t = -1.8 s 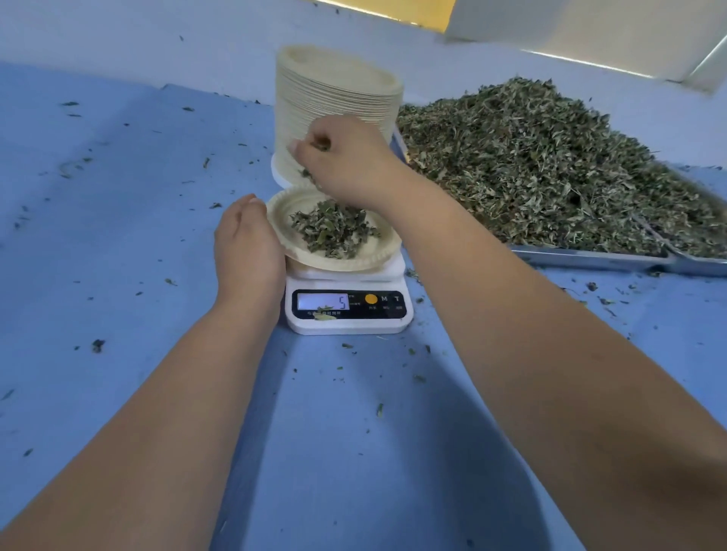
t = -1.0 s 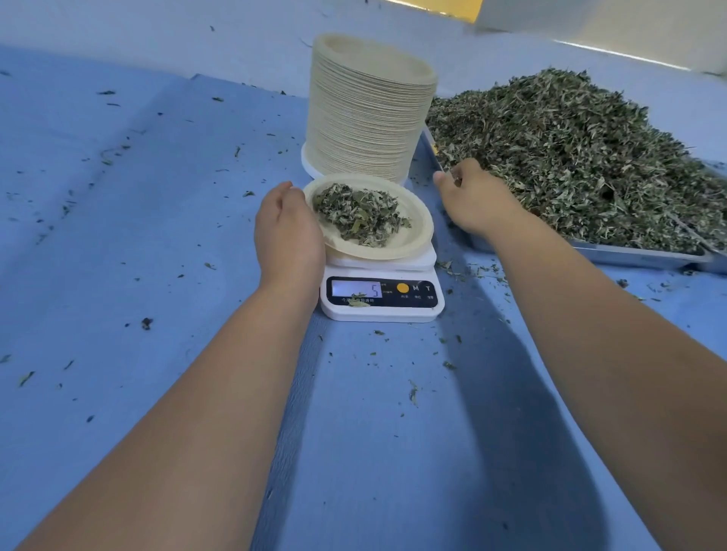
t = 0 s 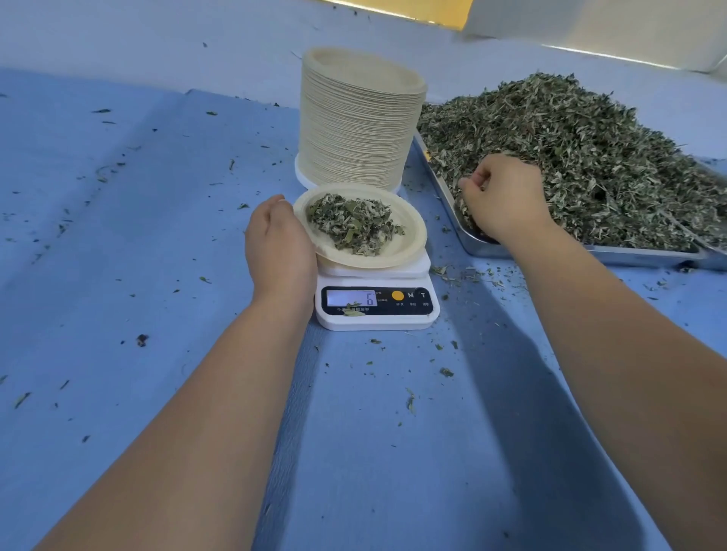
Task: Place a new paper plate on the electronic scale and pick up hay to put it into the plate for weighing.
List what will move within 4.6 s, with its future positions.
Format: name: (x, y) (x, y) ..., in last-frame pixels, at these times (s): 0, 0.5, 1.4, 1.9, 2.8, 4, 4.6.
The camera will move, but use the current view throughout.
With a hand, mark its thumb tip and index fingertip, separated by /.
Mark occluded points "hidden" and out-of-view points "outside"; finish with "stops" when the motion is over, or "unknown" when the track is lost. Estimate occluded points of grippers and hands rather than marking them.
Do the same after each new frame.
beige paper plate: (360, 226) (360, 226) (360, 226) (360, 226) (360, 226) (361, 227) (292, 213)
left hand: (279, 207)/(281, 193) (281, 206)/(282, 193) (280, 206)/(282, 194) (282, 208)/(286, 194) (287, 210)/(302, 212) (308, 204)/(313, 210) (224, 202)/(227, 178)
right hand: (465, 177)/(479, 189) (459, 163)/(474, 176) (390, 172)/(383, 166) (434, 172)/(421, 162) (458, 216)/(476, 243) (414, 203)/(410, 200) (354, 194)/(359, 209)

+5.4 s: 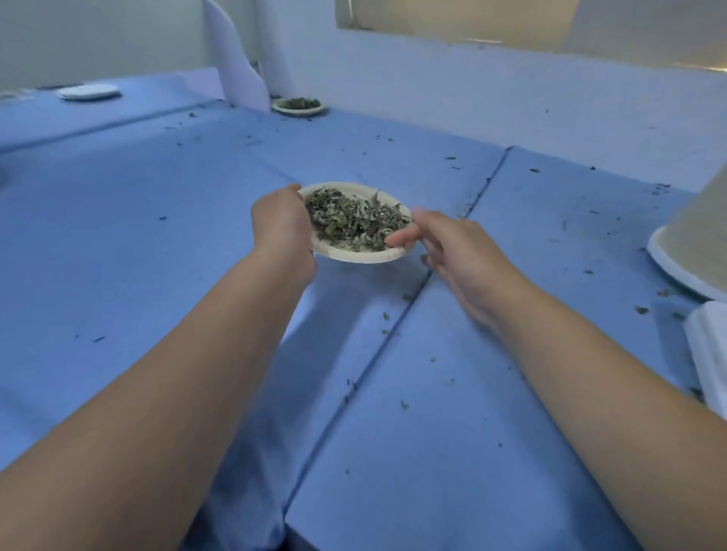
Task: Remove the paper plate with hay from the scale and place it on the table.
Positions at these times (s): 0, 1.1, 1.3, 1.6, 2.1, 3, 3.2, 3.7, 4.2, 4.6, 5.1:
beige paper plate: (353, 223) (259, 143) (258, 142) (258, 142) (256, 141) (262, 134) (264, 122) (260, 111) (246, 103) (244, 103) (260, 102)
left hand: (298, 202)/(307, 190) (214, 165)/(225, 163) (216, 166)/(228, 163) (220, 168)/(231, 165) (243, 170)/(249, 162) (250, 179)/(254, 161) (243, 173)/(247, 158) (242, 143)/(242, 135) (237, 142)/(244, 136) (239, 141)/(245, 135) (309, 154)/(312, 147)
right hand: (409, 214)/(385, 243) (263, 159)/(277, 153) (266, 158)/(279, 155) (274, 164)/(280, 150) (281, 184)/(291, 173) (267, 183)/(277, 175) (269, 179)/(276, 172) (270, 155)/(274, 146) (254, 138)/(259, 132) (256, 139)/(261, 130) (313, 164)/(316, 157)

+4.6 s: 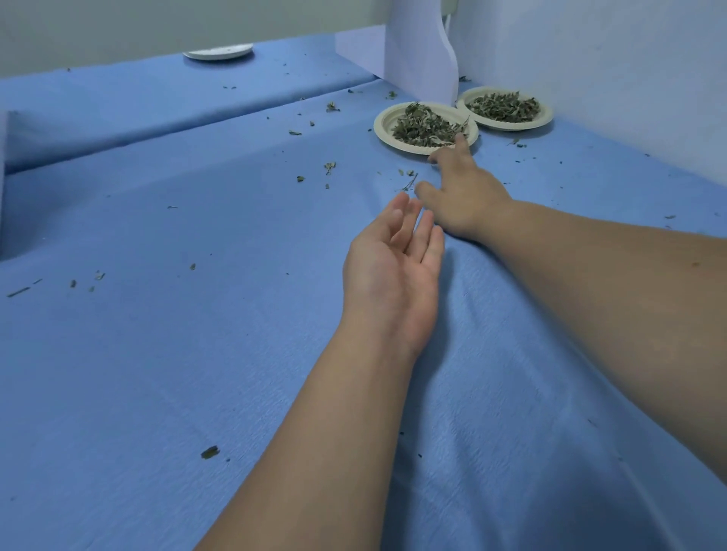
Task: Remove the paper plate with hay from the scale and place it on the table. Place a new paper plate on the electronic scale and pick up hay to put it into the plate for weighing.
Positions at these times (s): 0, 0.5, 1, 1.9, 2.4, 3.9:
beige paper plate: (426, 128) (477, 160) (477, 160) hidden hidden hidden
left hand: (400, 224)/(413, 204) (559, 315)/(557, 275) unknown
right hand: (421, 184)/(431, 161) (541, 305)/(540, 268) unknown

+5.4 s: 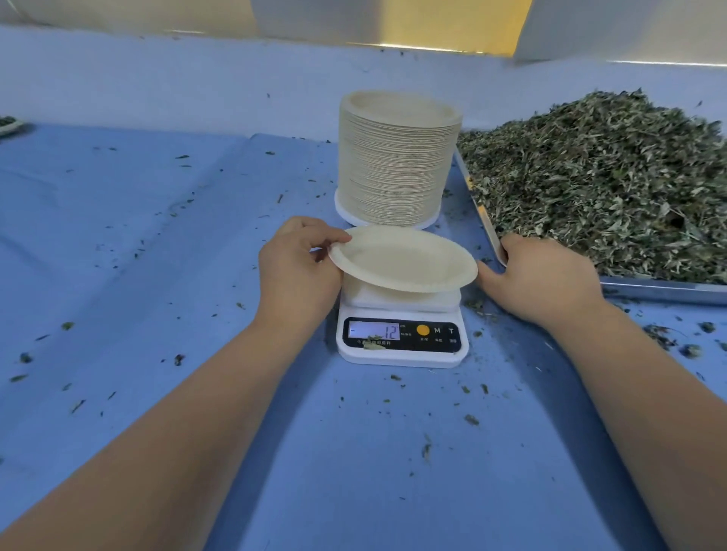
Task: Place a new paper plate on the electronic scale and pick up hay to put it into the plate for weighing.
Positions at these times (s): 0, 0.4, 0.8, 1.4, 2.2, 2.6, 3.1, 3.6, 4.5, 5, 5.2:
pinch of dried hay: hidden hidden hidden hidden hidden hidden hidden (488, 194) (400, 271) stops
left hand: (333, 250)/(351, 232) (294, 242)/(317, 232) (331, 225)/(352, 225) (319, 233)/(341, 232) (313, 226)/(328, 227) (316, 227)/(338, 234) (319, 231)/(343, 237) (316, 229)/(333, 230) (319, 231)/(337, 232) stops
right hand: (473, 258)/(514, 267) (479, 254)/(517, 270) (476, 251)/(517, 275) (482, 246)/(519, 275) (512, 235)/(531, 262) (506, 232)/(529, 269) (506, 232)/(527, 265) (492, 172)/(517, 206) (501, 225)/(503, 238) (485, 242)/(516, 272) (486, 243)/(515, 271)

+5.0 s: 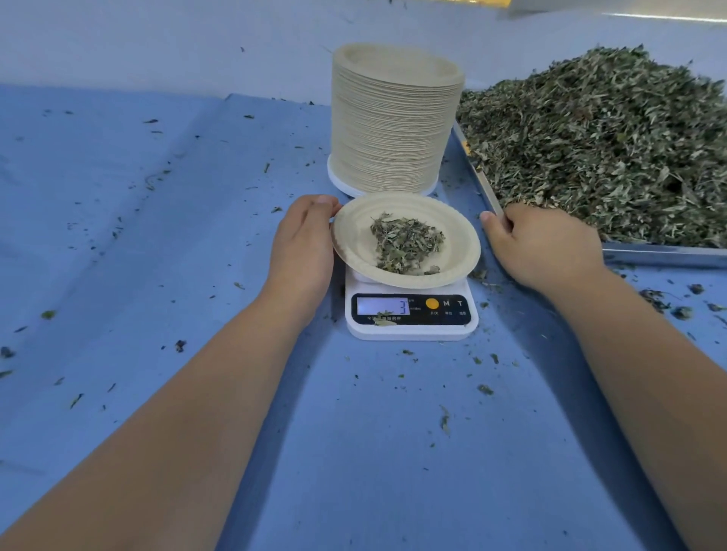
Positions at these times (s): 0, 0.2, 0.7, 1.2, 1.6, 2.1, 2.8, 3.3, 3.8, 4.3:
right hand: (489, 211)/(518, 241) (489, 212)/(518, 241) (493, 212)/(518, 240) (494, 208)/(520, 242) (485, 188)/(508, 207) (503, 188)/(527, 218) (529, 154)/(541, 178) (518, 157)/(536, 180) (447, 92)/(464, 126) (410, 102)/(394, 148)

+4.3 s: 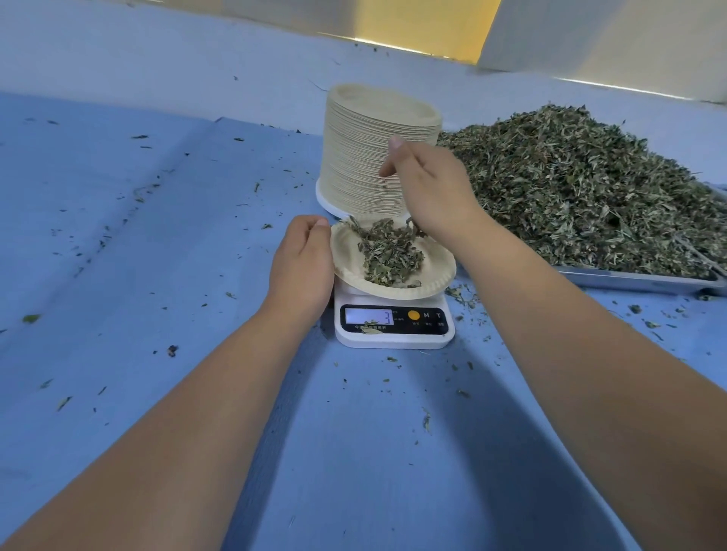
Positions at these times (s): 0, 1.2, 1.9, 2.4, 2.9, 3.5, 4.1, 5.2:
left hand: (317, 224)/(332, 226) (336, 212)/(339, 193) (362, 217)/(362, 197) (322, 211)/(334, 206) (326, 221)/(330, 212) (330, 221)/(340, 215) (321, 221)/(334, 223) (341, 227)/(355, 211)
right hand: (398, 138)/(382, 176) (466, 223)/(460, 247) (450, 217)/(429, 235) (472, 226)/(462, 236) (465, 237)/(489, 259) (490, 184)/(493, 207) (347, 166)/(341, 181) (462, 226)/(441, 228)

